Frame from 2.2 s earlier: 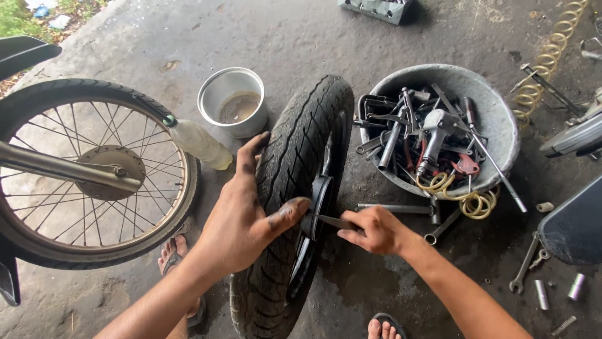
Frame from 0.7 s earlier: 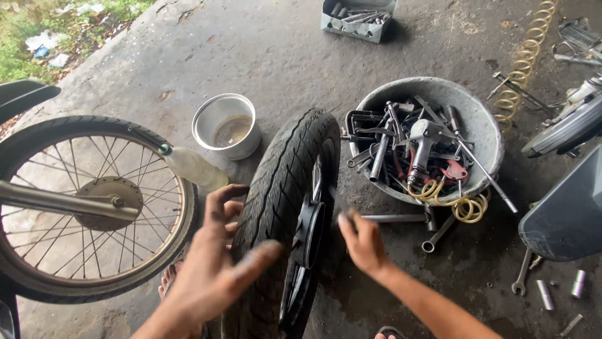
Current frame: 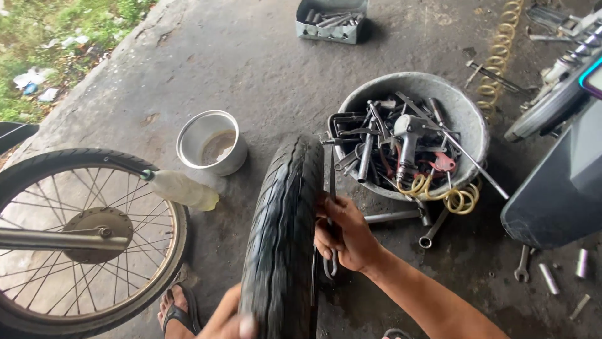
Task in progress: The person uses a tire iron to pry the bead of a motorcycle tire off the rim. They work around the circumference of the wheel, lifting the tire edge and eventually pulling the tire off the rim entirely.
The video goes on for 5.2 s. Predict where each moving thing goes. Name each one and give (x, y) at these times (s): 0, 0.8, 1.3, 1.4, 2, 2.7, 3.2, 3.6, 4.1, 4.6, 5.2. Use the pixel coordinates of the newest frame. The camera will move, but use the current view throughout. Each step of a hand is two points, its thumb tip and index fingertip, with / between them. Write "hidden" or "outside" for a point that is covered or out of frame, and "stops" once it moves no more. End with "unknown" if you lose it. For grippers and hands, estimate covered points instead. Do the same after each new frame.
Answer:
black motorcycle wheel with tire: (282, 240) (262, 225) (271, 220) (272, 220) (272, 225) (269, 226) (264, 228) (261, 232) (263, 230) (263, 236) (264, 236)
flat metal blade tool with loop handle: (332, 209) (330, 210) (323, 201) (323, 211) (324, 217) (317, 214) (309, 264) (309, 231) (311, 242) (318, 197) (318, 231)
left hand: (237, 249)/(279, 239) (252, 255)/(221, 192) (283, 248)/(244, 182) (282, 248)/(242, 183) (278, 250)/(239, 184) (272, 237)/(238, 176) (257, 228)/(227, 171) (249, 228)/(221, 172) (249, 238)/(222, 179) (251, 282)/(218, 212) (252, 284)/(219, 210)
right hand: (333, 194)/(328, 213) (335, 213)/(335, 215) (322, 205)/(329, 208) (326, 217)/(329, 222) (327, 225)/(327, 220) (318, 223)/(315, 210) (316, 263)/(311, 255) (318, 231)/(314, 224) (318, 244)/(319, 236) (320, 199)/(325, 211) (322, 231)/(328, 238)

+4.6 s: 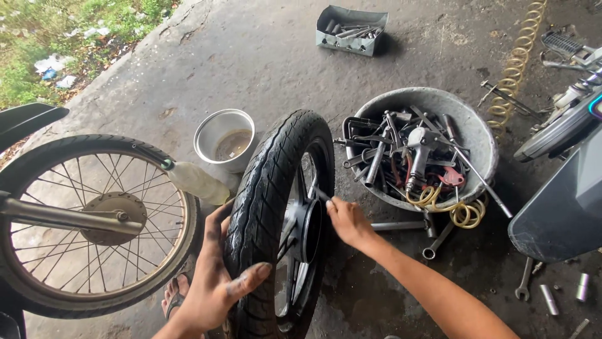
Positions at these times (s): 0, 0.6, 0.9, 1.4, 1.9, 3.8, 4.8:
black motorcycle wheel with tire: (280, 226) (281, 226) (281, 223) (286, 226) (294, 231) (304, 212) (293, 216)
flat metal blade tool with loop handle: (327, 200) (326, 232) (325, 232) (339, 223) (343, 243) (334, 217) (331, 194)
left hand: (266, 268)/(238, 201) (268, 269)/(240, 199) (267, 264)/(240, 196) (270, 283)/(243, 209) (287, 308)/(250, 228) unknown
right hand: (330, 202)/(333, 215) (331, 233)/(336, 240) (331, 232)/(335, 237) (342, 230)/(348, 235) (347, 251)/(356, 256) (329, 248)/(316, 228) (336, 204)/(337, 195)

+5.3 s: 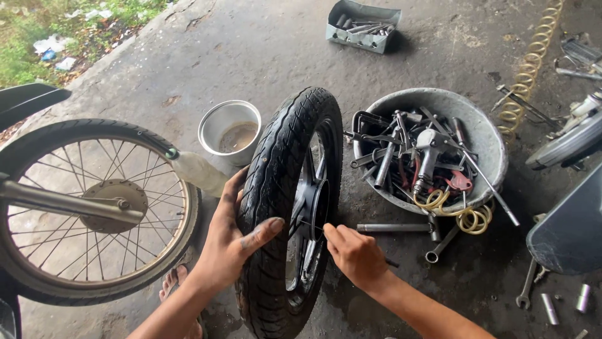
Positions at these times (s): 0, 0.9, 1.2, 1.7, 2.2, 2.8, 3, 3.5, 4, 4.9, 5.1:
black motorcycle wheel with tire: (289, 212) (293, 214) (295, 214) (302, 214) (301, 215) (301, 215) (309, 215) (330, 218) (332, 218) (320, 229) (318, 224)
flat metal blade tool with loop handle: (324, 231) (330, 213) (330, 213) (337, 213) (341, 207) (336, 202) (341, 209) hidden hidden (355, 225) (349, 239)
left hand: (282, 225)/(255, 166) (300, 258)/(263, 190) (302, 261)/(265, 192) (302, 277)/(268, 198) (302, 278)/(268, 201) (298, 281)/(267, 203) (293, 282)/(270, 204) (312, 299)/(290, 215) (313, 303)/(291, 217) (302, 297)/(275, 217) (304, 299)/(276, 217)
right hand: (333, 231)/(332, 225) (328, 216)/(341, 218) (328, 216)/(340, 220) (334, 219)/(347, 211) (344, 213)/(351, 209) (337, 208)/(341, 202) (342, 213)/(346, 209) (359, 231)/(366, 228) (358, 232)/(366, 231) (358, 228)/(363, 224) (356, 247)/(356, 229)

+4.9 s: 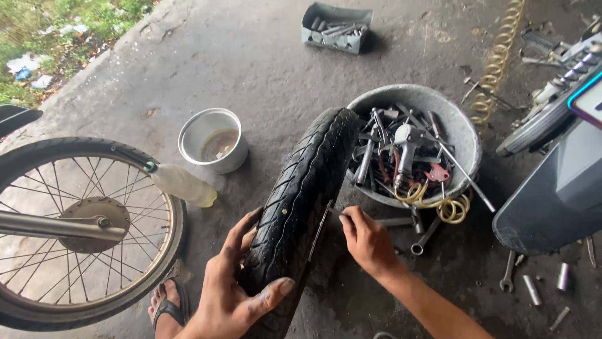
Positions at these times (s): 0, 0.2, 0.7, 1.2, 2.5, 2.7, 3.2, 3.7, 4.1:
black motorcycle wheel with tire: (299, 217) (297, 212) (296, 213) (296, 213) (287, 213) stops
flat metal blade tool with loop handle: (339, 214) (335, 228) (333, 247) (320, 247) (329, 236) (322, 238) (319, 239) (317, 240) (350, 241)
left hand: (284, 282)/(256, 210) (286, 284)/(256, 209) (291, 285)/(257, 209) (290, 285)/(256, 210) (279, 281)/(247, 208) (281, 284)/(251, 210) (281, 284)/(248, 211) (282, 285)/(250, 211) (274, 283)/(240, 211)
right hand: (342, 217)/(346, 212) (342, 235)/(341, 218) (331, 240)/(323, 253) (320, 234)/(314, 246) (331, 231)/(328, 246) (322, 233)/(318, 249) (319, 234)/(314, 249) (315, 233)/(312, 249) (339, 218)/(338, 229)

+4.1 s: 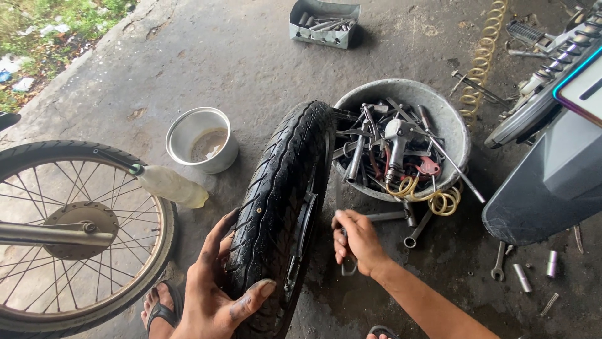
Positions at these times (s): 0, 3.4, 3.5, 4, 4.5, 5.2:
black motorcycle wheel with tire: (279, 217) hidden hidden (276, 233) (279, 214) (266, 216)
flat metal blade tool with loop handle: (344, 240) (317, 264) (338, 247) (325, 207) (312, 206) (317, 214)
right hand: (333, 217)/(332, 228) (326, 264)/(336, 279) (341, 252)/(350, 264) (325, 170)/(319, 191) (302, 220)/(300, 215) (324, 220)/(326, 212)

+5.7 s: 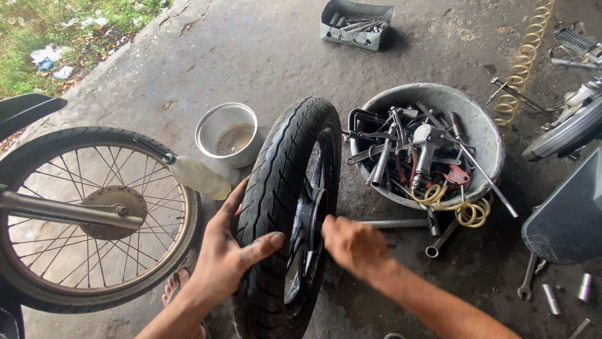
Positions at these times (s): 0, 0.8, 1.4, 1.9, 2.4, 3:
flat metal blade tool with loop handle: (325, 221) (327, 204) (322, 242) (339, 217) (331, 218) (332, 220)
left hand: (279, 238)/(253, 180) (281, 235)/(252, 177) (278, 231)/(252, 173) (275, 244)/(248, 183) (271, 249)/(246, 188) (268, 255)/(243, 192)
right hand: (329, 233)/(334, 238) (331, 212)/(334, 213) (321, 249)/(323, 247) (341, 226)/(340, 229) (332, 225)/(335, 226) (335, 231)/(337, 227)

